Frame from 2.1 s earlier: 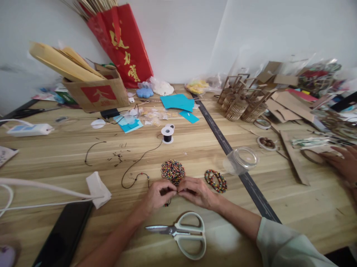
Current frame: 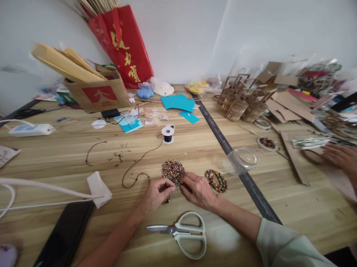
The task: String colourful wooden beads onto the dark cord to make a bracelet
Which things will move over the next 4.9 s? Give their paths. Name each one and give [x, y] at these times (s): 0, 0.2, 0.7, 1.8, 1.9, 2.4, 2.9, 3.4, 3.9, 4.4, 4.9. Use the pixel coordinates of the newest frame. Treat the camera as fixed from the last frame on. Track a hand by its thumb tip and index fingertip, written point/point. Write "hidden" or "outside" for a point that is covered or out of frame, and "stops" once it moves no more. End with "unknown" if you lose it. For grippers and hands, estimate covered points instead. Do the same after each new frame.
left hand: [176, 188]/[174, 191] [176, 189]/[174, 192] [176, 190]/[175, 194] [175, 191]/[174, 196] [175, 191]/[174, 196] [175, 191]/[175, 196] [176, 191]/[176, 195] [177, 192]/[177, 194] [177, 194]/[179, 191] [174, 192]/[177, 191] [177, 196]/[176, 198]
right hand: [182, 184]/[181, 187] [181, 186]/[180, 188] [180, 191]/[179, 191] [180, 193]/[178, 194] [180, 193]/[178, 194] [180, 193]/[178, 195] [180, 194]/[178, 194] [180, 194]/[179, 194] [180, 196]/[179, 196] stops

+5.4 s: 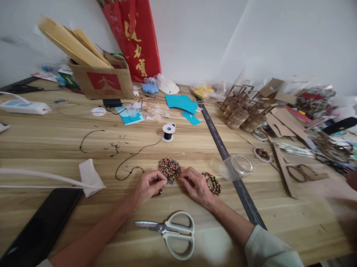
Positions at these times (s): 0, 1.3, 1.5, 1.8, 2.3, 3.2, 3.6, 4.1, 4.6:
left hand: [168, 182]/[165, 185] [169, 187]/[166, 190] [169, 187]/[168, 191] stops
right hand: [182, 178]/[180, 181] [174, 187]/[172, 188] [174, 188]/[171, 188] stops

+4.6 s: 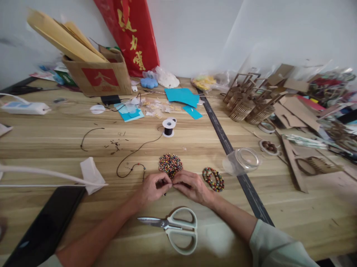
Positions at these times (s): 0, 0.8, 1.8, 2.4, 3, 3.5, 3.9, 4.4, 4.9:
dark cord with strung beads: [165, 194] [164, 194] [165, 193] [163, 194] [144, 178] [157, 201] [152, 195] [157, 197] [160, 198]
left hand: [171, 185]/[170, 189] [171, 185]/[172, 187] [170, 184]/[173, 181] [172, 185]/[169, 188] [171, 196]/[170, 200] [170, 189]/[166, 192] [164, 177]/[161, 180] [160, 169]/[161, 173] [164, 172]/[166, 174]
right hand: [174, 187]/[172, 187] [175, 187]/[174, 187] [177, 188]/[173, 189] [177, 186]/[174, 186] [180, 175]/[176, 170] [175, 176]/[171, 173] [185, 162]/[179, 159] [176, 162]/[172, 152] [167, 168]/[162, 155]

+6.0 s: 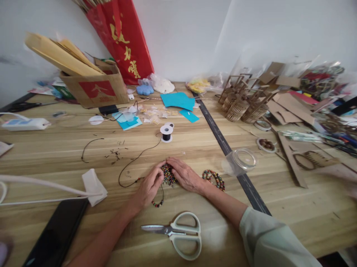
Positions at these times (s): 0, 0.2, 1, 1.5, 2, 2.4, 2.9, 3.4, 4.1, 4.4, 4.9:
right hand: [173, 170]/[165, 162] [173, 170]/[164, 162] [174, 169]/[166, 161] [173, 175]/[173, 177] [171, 189]/[171, 191] [173, 187]/[172, 189] stops

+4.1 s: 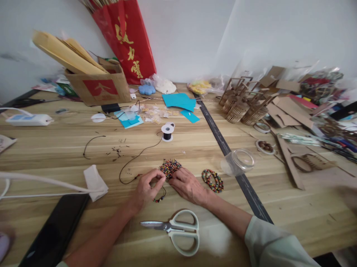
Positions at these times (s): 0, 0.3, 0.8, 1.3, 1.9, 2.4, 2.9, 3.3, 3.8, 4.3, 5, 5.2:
left hand: [164, 177]/[164, 182] [165, 178]/[164, 182] [166, 179]/[166, 183] [168, 183]/[169, 187] [169, 184]/[170, 187] [169, 183]/[170, 188] [170, 183]/[171, 188] [170, 184]/[172, 187] [170, 184]/[171, 187] [170, 185]/[171, 187] [176, 190]/[172, 192] [175, 190]/[171, 191]
right hand: [172, 183]/[169, 186] [171, 183]/[171, 186] [172, 184]/[171, 185] [174, 183]/[174, 185] [174, 184]/[172, 184] [174, 185]/[172, 185] [174, 185]/[172, 186] [174, 186]/[172, 187] [175, 187]/[174, 187] [176, 186]/[173, 187] [178, 189]/[174, 189] [179, 186]/[175, 185]

